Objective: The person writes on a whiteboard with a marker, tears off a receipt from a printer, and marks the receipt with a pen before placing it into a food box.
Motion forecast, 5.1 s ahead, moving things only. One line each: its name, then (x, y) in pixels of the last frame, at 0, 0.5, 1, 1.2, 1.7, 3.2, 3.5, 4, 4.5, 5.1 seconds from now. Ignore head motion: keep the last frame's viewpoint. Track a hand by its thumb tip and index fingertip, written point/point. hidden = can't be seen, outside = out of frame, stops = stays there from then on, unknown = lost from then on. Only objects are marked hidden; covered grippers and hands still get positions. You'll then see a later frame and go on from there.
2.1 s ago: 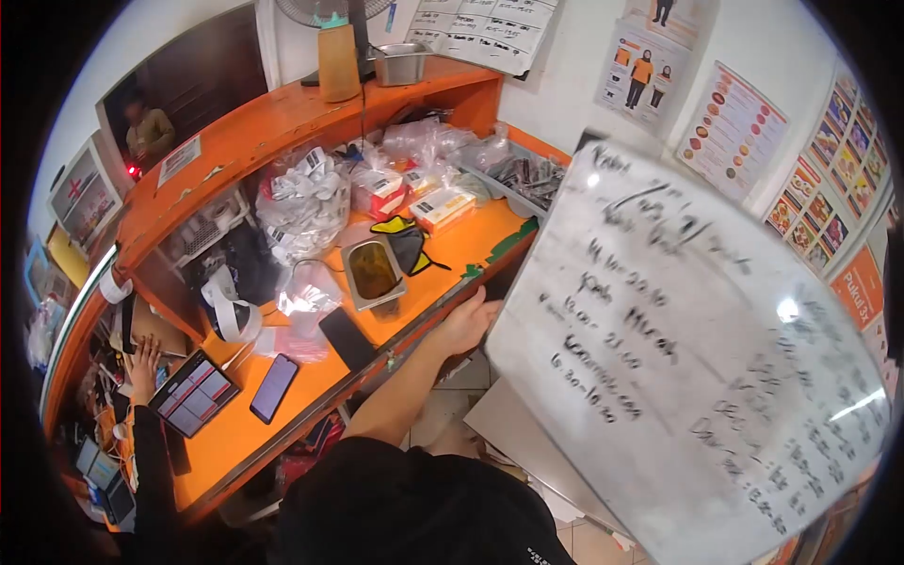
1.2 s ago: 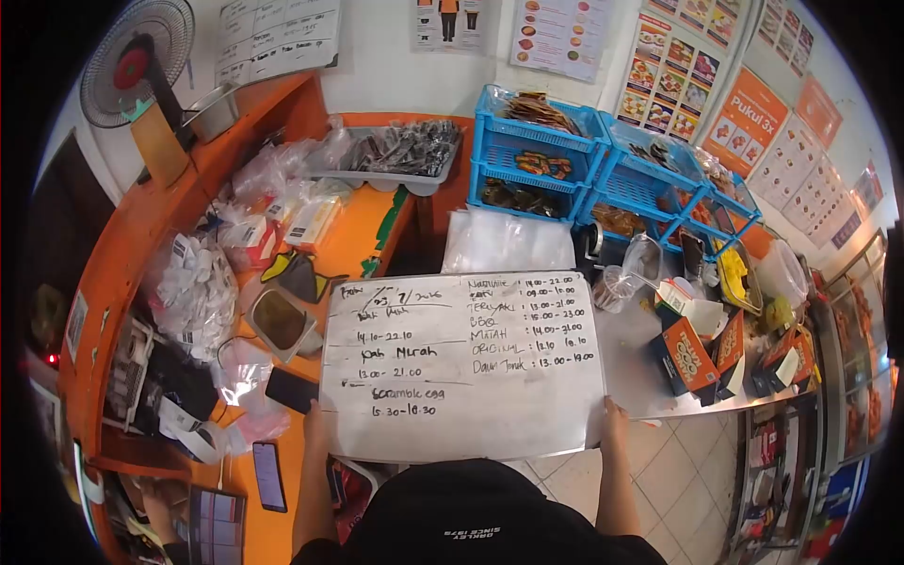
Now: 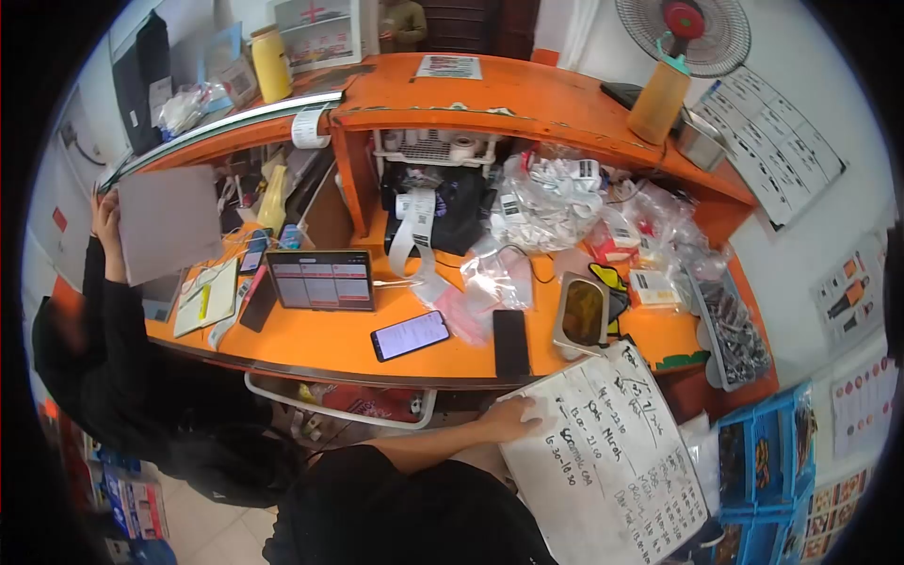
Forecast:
long printed receipt: (411, 237) (411, 237) (411, 237) (411, 237) (418, 225) (436, 260) (447, 265) (437, 284) (425, 371) (454, 394)

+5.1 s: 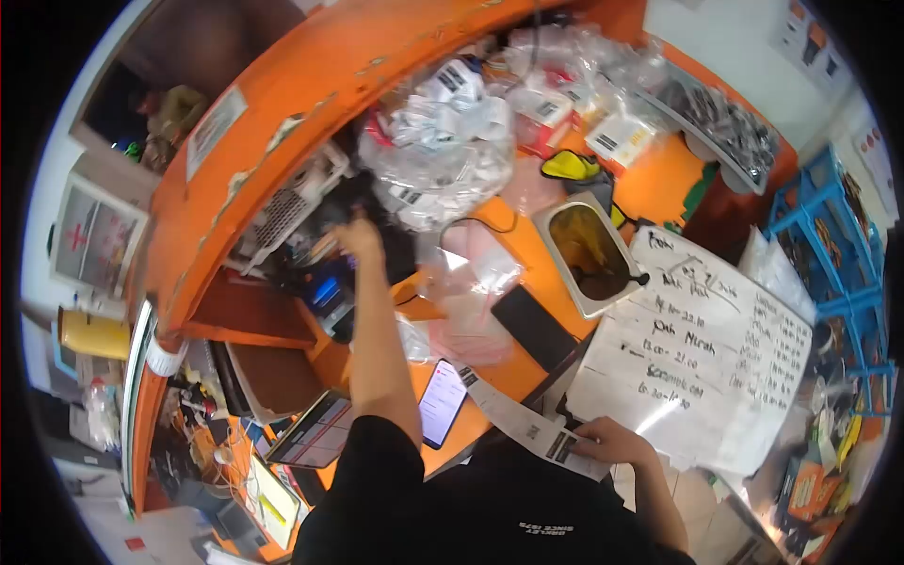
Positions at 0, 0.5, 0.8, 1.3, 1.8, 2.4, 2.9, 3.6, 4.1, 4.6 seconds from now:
long printed receipt: (523, 424) (532, 433) (593, 462) (712, 469) (748, 448) (754, 445) (691, 482) (633, 472) (590, 541) (533, 536)
left hand: (354, 199)/(344, 211) (387, 212)/(390, 210) (528, 413)/(514, 419) (705, 418)/(710, 411) (741, 395)/(736, 389) (740, 402)/(735, 396) (673, 469)/(679, 452) (632, 478)/(646, 449) (569, 532)/(564, 522) (472, 532)/(469, 527)
right hand: (573, 445)/(569, 442) (574, 446)/(570, 440) (608, 462)/(605, 449) (729, 487)/(732, 463) (768, 469)/(760, 469) (772, 466)/(770, 452) (719, 477)/(721, 449) (650, 490)/(642, 484) (581, 529)/(579, 520) (607, 491)/(600, 482)

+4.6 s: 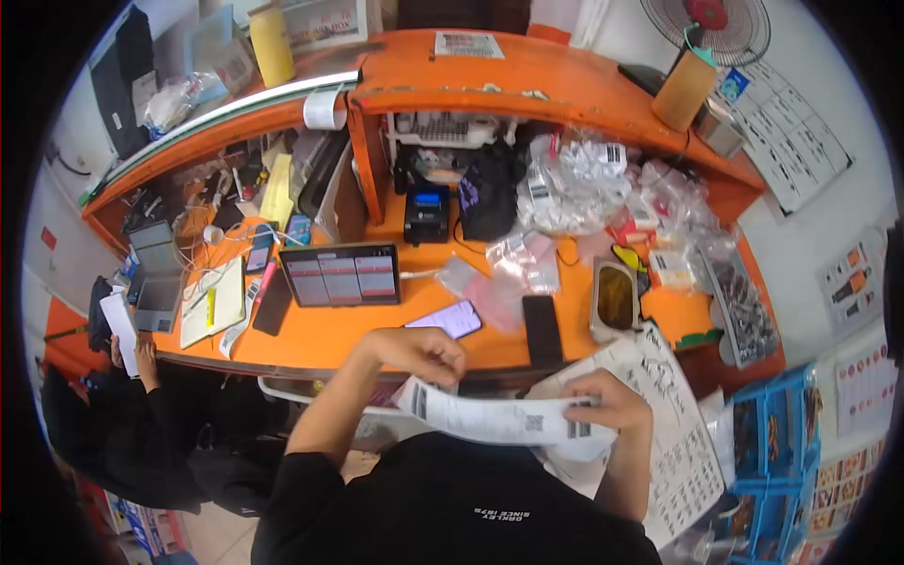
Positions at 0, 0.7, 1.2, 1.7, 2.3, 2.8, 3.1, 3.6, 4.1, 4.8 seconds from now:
long printed receipt: (494, 418) (467, 233) (476, 110) (441, 108) (459, 136) (468, 122) (469, 123) (456, 78) (465, 92) (482, 158)
left hand: (455, 381)/(448, 382) (447, 170)/(458, 152) (473, 43)/(459, 31) (481, 65)/(475, 40) (466, 117)/(456, 105) (461, 43)/(437, 14) (467, 63)/(457, 29) (477, 79)/(486, 58) (466, 16)/(464, 0) (479, 68)/(483, 49)
right hand: (568, 413)/(563, 407) (517, 267)/(511, 251) (487, 156)/(490, 167) (447, 174)/(443, 175) (478, 141)/(482, 147) (481, 175)/(481, 185) (464, 170)/(460, 181) (515, 141)/(517, 152) (480, 176)/(485, 187) (489, 237)/(483, 239)

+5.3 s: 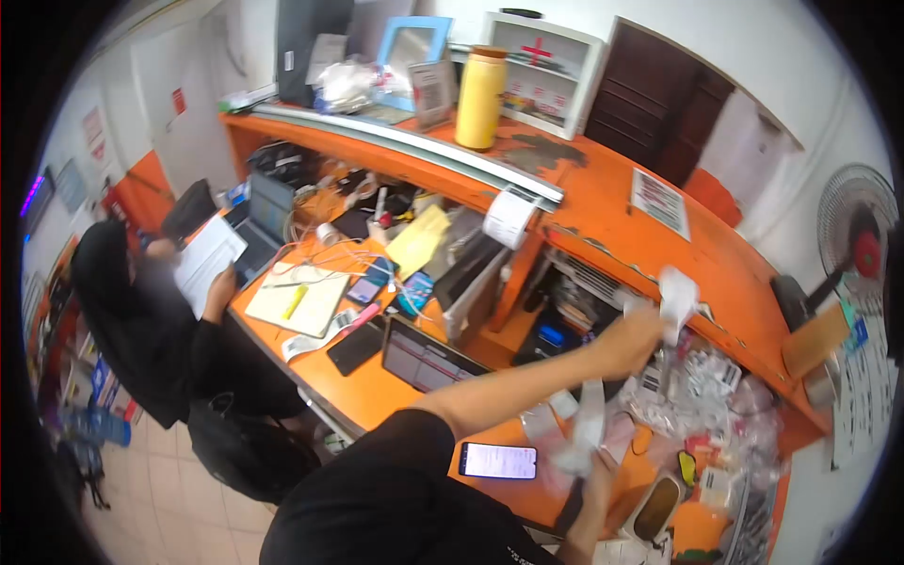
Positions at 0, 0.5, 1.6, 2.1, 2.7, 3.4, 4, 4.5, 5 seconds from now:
long printed receipt: (600, 395) (613, 469) hidden outside outside outside hidden hidden hidden
white marker with black cap: hidden hidden (328, 213) (394, 484) outside hidden hidden hidden hidden
left hand: (648, 337)/(667, 325) (422, 250)/(423, 238) (306, 195)/(319, 177) (537, 503)/(546, 508) outside unknown
right hand: (590, 450)/(592, 440) (640, 463)/(653, 455) (630, 484)/(633, 479) outside unknown

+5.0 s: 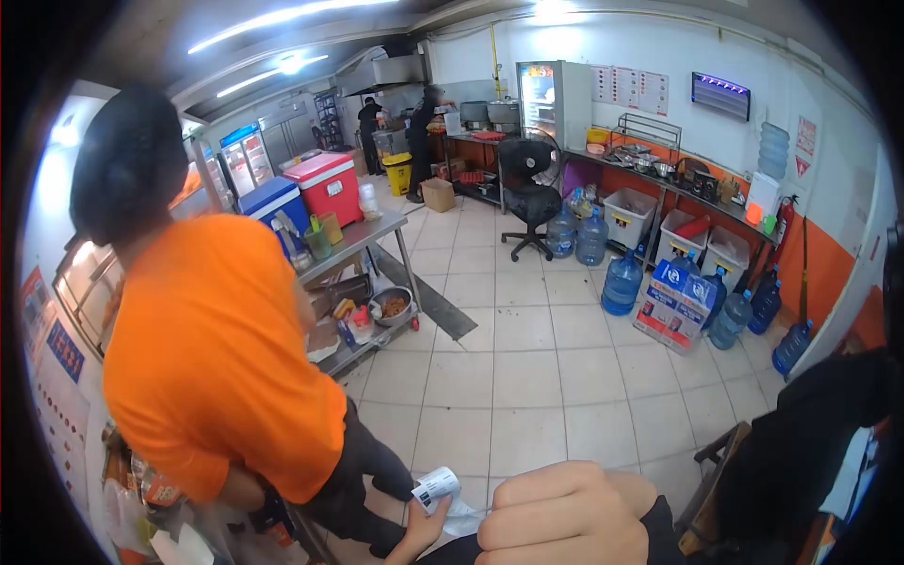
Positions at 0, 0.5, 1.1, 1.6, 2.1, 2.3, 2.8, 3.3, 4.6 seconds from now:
long printed receipt: (445, 497) (453, 399) (436, 301) (388, 287) (334, 290) (305, 288) (247, 280) (224, 302) (266, 280)
left hand: (450, 494)/(448, 484) (458, 397)/(456, 390) (436, 299)/(433, 296) (389, 285)/(384, 285) (325, 290)/(321, 291) (295, 287)/(291, 290) (245, 280)/(240, 284) (219, 296)/(217, 295) (265, 279)/(266, 281)
right hand: outside (447, 257)/(482, 254) (428, 161)/(449, 164) (382, 154)/(394, 156) (306, 223)/(311, 225) (294, 265)/(294, 270) (246, 274)/(244, 276) (231, 297)/(230, 299) (268, 279)/(271, 280)

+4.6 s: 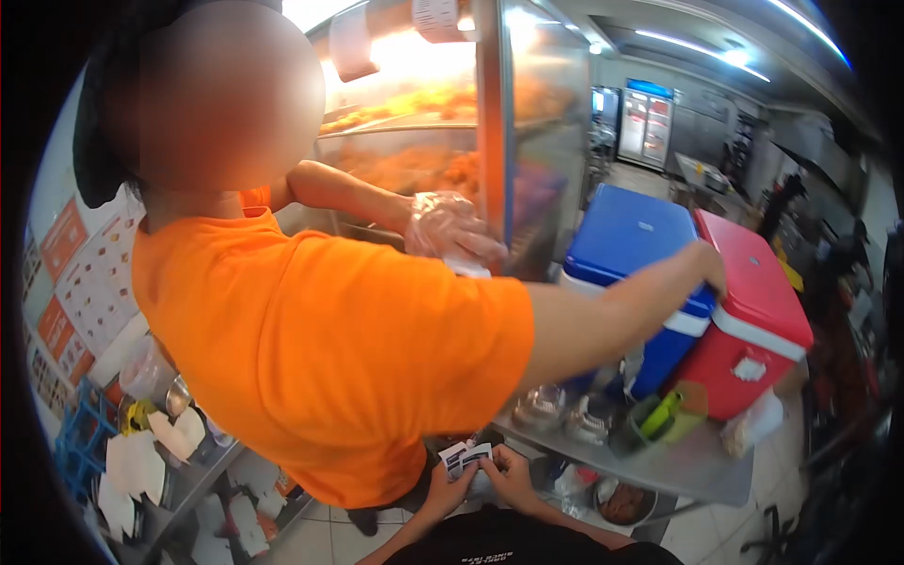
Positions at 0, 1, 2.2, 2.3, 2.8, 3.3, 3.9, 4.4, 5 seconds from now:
long printed receipt: (477, 456) outside outside outside (466, 550) (443, 423) (413, 273) (360, 90) (364, 77)
curled printed receipt: (452, 458) outside outside outside (431, 552) (409, 427) (360, 264) (329, 36) (316, 83)
white marker with black cap: hidden hidden hidden hidden hidden (419, 411) (373, 235) (348, 171) (327, 105)
left hand: (474, 459)/(477, 455) outside outside outside (456, 555)/(454, 543) (430, 425)/(425, 416) (389, 253)/(381, 246) (354, 25)/(360, 33) (309, 58)/(325, 50)
right hand: (483, 458)/(486, 462) outside outside outside (471, 541)/(470, 539) (398, 177)/(400, 165) (362, 6)/outside outside (348, 9)/outside

